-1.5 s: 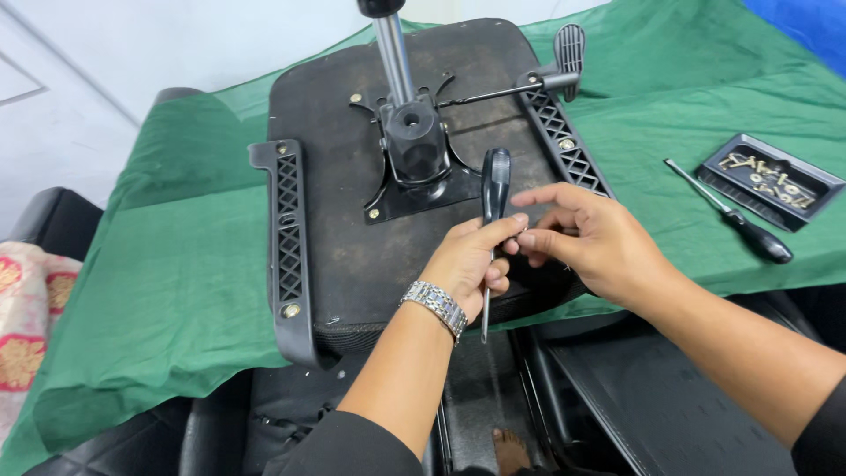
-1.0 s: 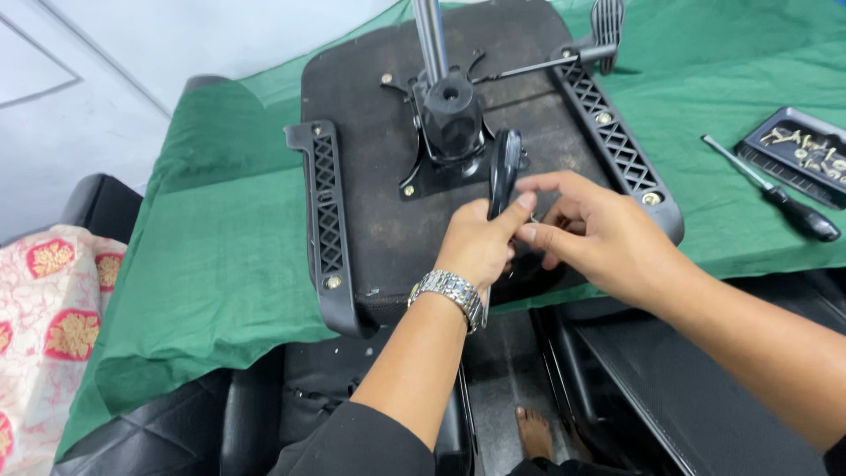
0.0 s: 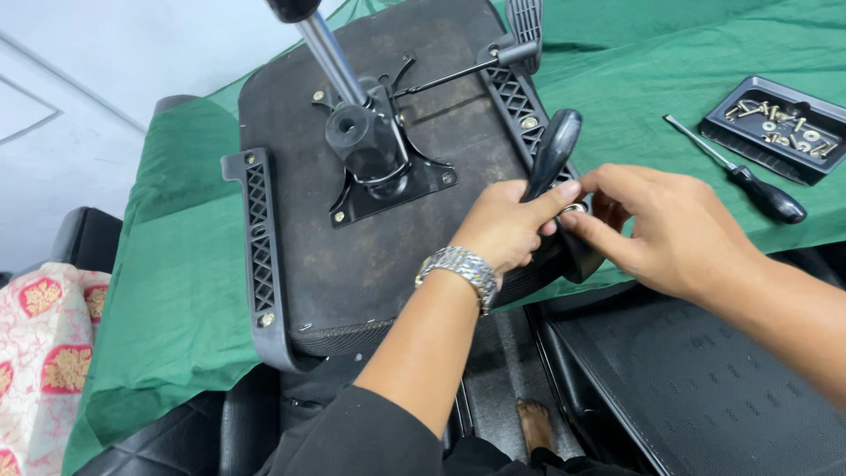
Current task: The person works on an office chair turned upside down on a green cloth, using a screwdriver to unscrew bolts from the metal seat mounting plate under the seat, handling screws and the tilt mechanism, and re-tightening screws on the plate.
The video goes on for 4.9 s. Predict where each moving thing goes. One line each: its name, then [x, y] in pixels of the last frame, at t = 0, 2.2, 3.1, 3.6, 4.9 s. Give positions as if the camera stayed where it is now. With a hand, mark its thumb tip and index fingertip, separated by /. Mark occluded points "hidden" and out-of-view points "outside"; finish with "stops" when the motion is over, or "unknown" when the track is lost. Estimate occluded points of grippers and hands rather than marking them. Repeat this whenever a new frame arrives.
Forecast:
large black-handled screwdriver: [543, 178] [480, 172] [491, 170] [484, 169] [236, 135]
flat-blade screwdriver with black handle: [739, 175] [739, 175] [608, 175] [607, 179] hidden
black plastic tray of screws: [776, 127] [727, 134] [735, 140] [735, 140] hidden
left hand: [576, 184]/[556, 213] [497, 162]/[500, 189] [510, 160]/[508, 186] [494, 143]/[502, 182] [346, 211]/[340, 206]
right hand: [571, 218]/[579, 198] [710, 165]/[738, 137] [607, 227]/[595, 195] [599, 162]/[602, 138] [229, 138]/[190, 75]

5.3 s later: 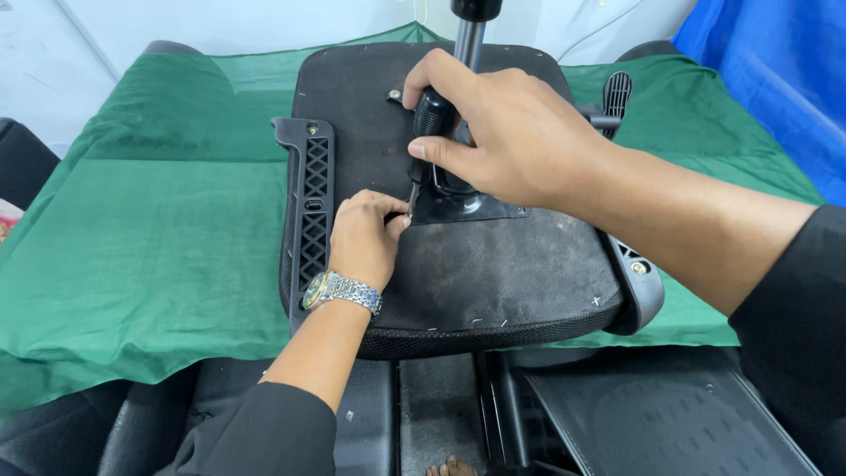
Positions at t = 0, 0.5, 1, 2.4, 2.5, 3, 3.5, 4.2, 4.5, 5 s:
large black-handled screwdriver: [424, 148] [398, 165] [397, 162] [387, 158] [387, 153] [388, 154] [385, 151] [388, 161] [387, 150] [391, 147]
right hand: [415, 151]/[416, 92] [398, 176]/[377, 141] [379, 161]/[355, 132] [378, 147]/[358, 129] [385, 158]/[354, 137] [386, 162]/[339, 137] [368, 154]/[348, 119] [359, 145]/[377, 119] [373, 158]/[354, 110] [378, 156]/[365, 110]

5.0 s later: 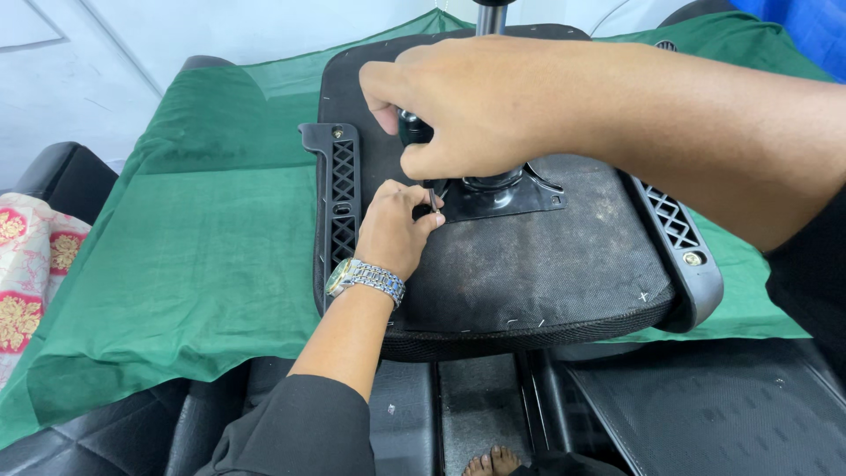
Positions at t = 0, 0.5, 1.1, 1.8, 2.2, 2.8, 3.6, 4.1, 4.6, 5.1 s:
large black-handled screwdriver: [419, 145] [419, 142] [420, 147] [417, 149] [399, 149] [419, 136] [423, 134] [434, 124] [413, 132] [418, 139]
left hand: [440, 219]/[435, 207] [443, 220]/[436, 207] [440, 219]/[433, 208] [438, 221]/[433, 207] [417, 171]/[414, 145] [446, 157]/[413, 142] [420, 130]/[404, 84] [450, 146]/[419, 112] [435, 133]/[408, 115] [419, 136]/[397, 93]
right hand: [407, 156]/[391, 109] [412, 159]/[392, 113] [396, 153]/[394, 110] [405, 152]/[403, 110] [406, 169]/[382, 100] [407, 113]/[428, 76] [412, 97]/[414, 60] [411, 91]/[435, 60] [412, 101]/[400, 53] [410, 96]/[401, 76]

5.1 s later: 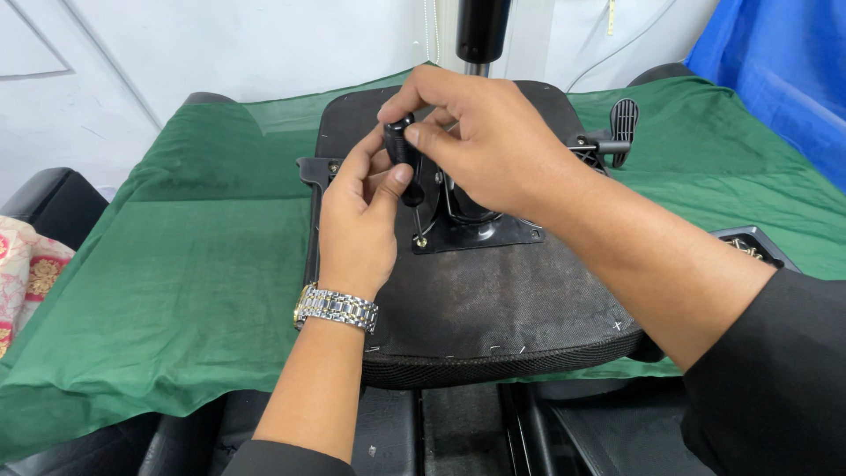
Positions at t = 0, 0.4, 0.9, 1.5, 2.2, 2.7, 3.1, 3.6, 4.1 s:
left hand: [408, 168]/[390, 128] [422, 170]/[382, 155] [416, 172]/[398, 160] [413, 169]/[396, 150] [412, 164]/[384, 146] [410, 174]/[392, 136] [422, 171]/[388, 157] [428, 174]/[400, 185] [425, 180]/[407, 174]
right hand: [401, 135]/[394, 116] [388, 144]/[381, 116] [381, 147]/[364, 104] [381, 145]/[379, 115] [380, 139]/[382, 97] [387, 136]/[385, 107] [383, 142]/[365, 111] [376, 150]/[388, 120] [379, 152]/[380, 120]

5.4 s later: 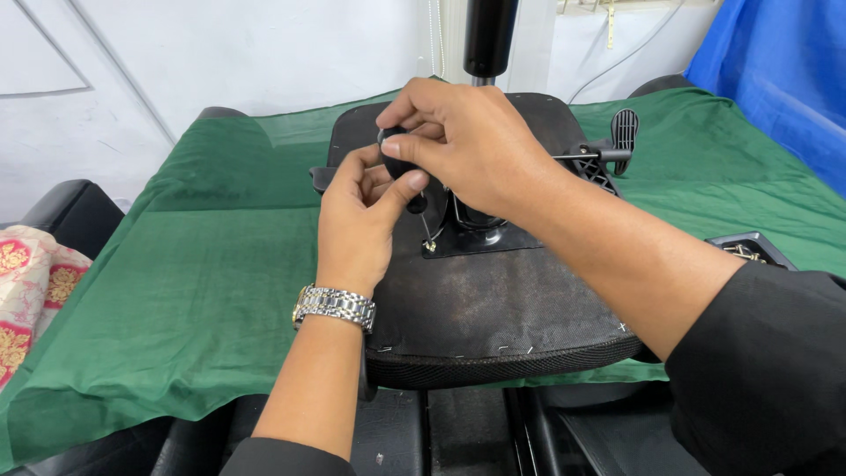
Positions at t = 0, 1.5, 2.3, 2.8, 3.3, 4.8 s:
left hand: [418, 172]/[400, 157] [428, 175]/[408, 163] [433, 177]/[407, 170] [433, 180]/[398, 175] [420, 180]/[380, 163] [425, 187]/[403, 191]
right hand: [392, 142]/[383, 115] [388, 153]/[382, 102] [385, 155]/[391, 126] [377, 154]/[377, 145] [392, 158]/[373, 141] [378, 151]/[373, 123]

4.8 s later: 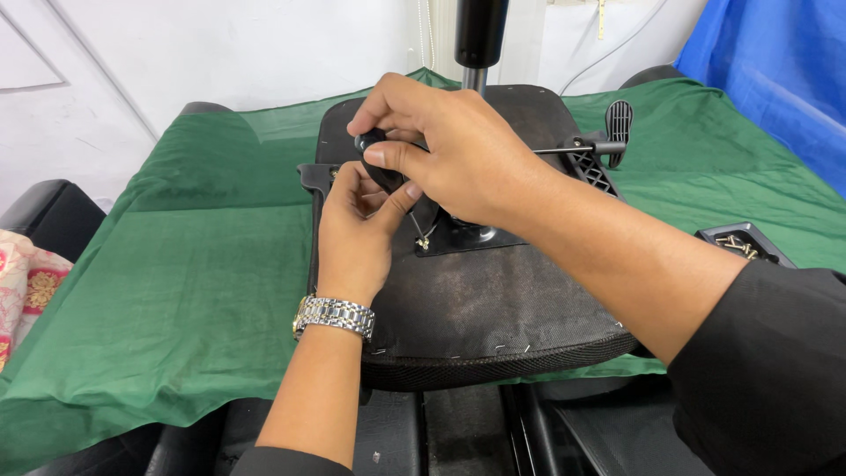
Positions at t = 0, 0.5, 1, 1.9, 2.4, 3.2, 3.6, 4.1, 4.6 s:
large black-handled screwdriver: [390, 177] [387, 179] [390, 163] [392, 192] [607, 230] [606, 239] [583, 202] [599, 136] [539, 120]
brass bolt: [423, 243] [423, 243] [423, 243] [428, 241] [696, 271] [695, 246] hidden hidden hidden
left hand: [418, 186]/[395, 190] [424, 189]/[391, 197] [409, 177]/[394, 196] [407, 191]/[398, 209] [629, 244]/[607, 240] [633, 253]/[605, 254] [617, 210]/[586, 221] [396, 64]/[406, 80] outside
right hand: [368, 150]/[362, 120] [373, 163]/[366, 109] [412, 131]/[371, 88] [432, 257]/[443, 247] [703, 264]/[694, 276] [706, 256]/[694, 248] [607, 157]/[587, 161] [551, 73]/[529, 48] [503, 109]/[483, 69]

